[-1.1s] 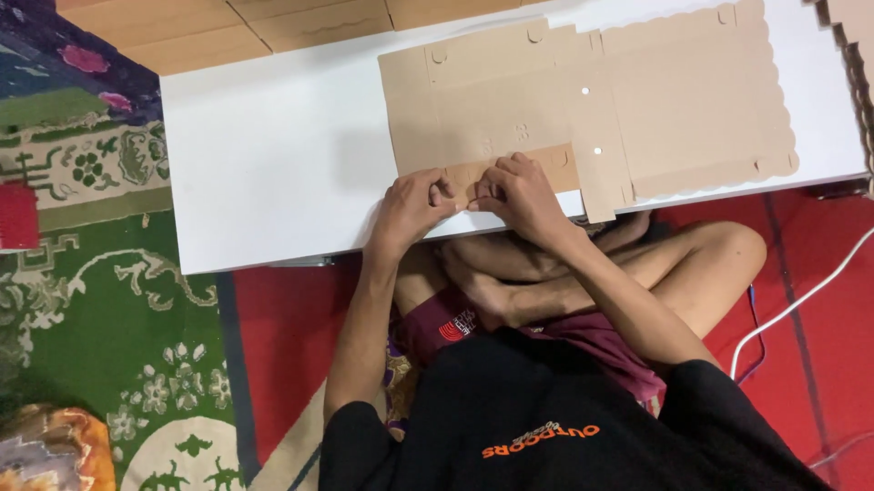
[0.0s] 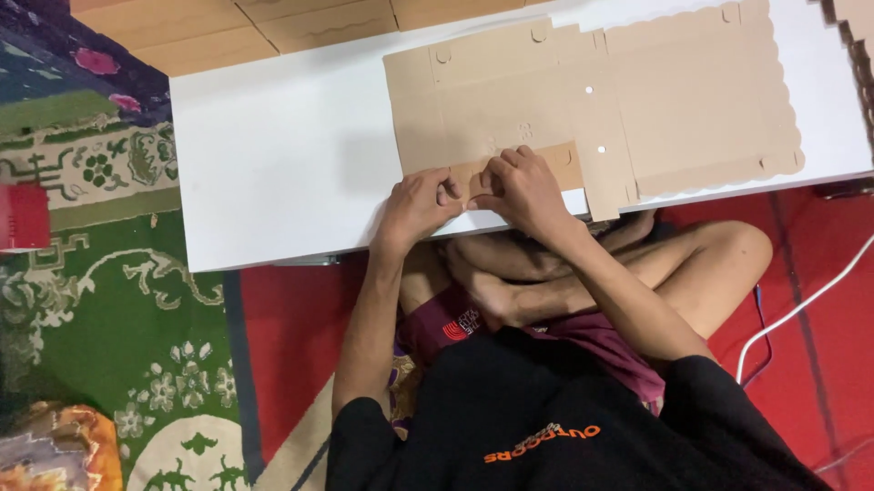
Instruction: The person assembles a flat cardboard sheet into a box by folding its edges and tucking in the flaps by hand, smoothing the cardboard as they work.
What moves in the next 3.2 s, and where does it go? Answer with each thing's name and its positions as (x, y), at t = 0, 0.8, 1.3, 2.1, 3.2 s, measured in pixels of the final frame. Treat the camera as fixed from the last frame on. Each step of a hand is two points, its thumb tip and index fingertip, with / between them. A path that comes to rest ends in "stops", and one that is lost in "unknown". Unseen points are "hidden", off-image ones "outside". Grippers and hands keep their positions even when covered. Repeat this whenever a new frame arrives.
right hand: (473, 205)/(491, 186) (585, 168)/(589, 165) (474, 198)/(489, 181) (546, 196)/(561, 174) (474, 204)/(483, 198)

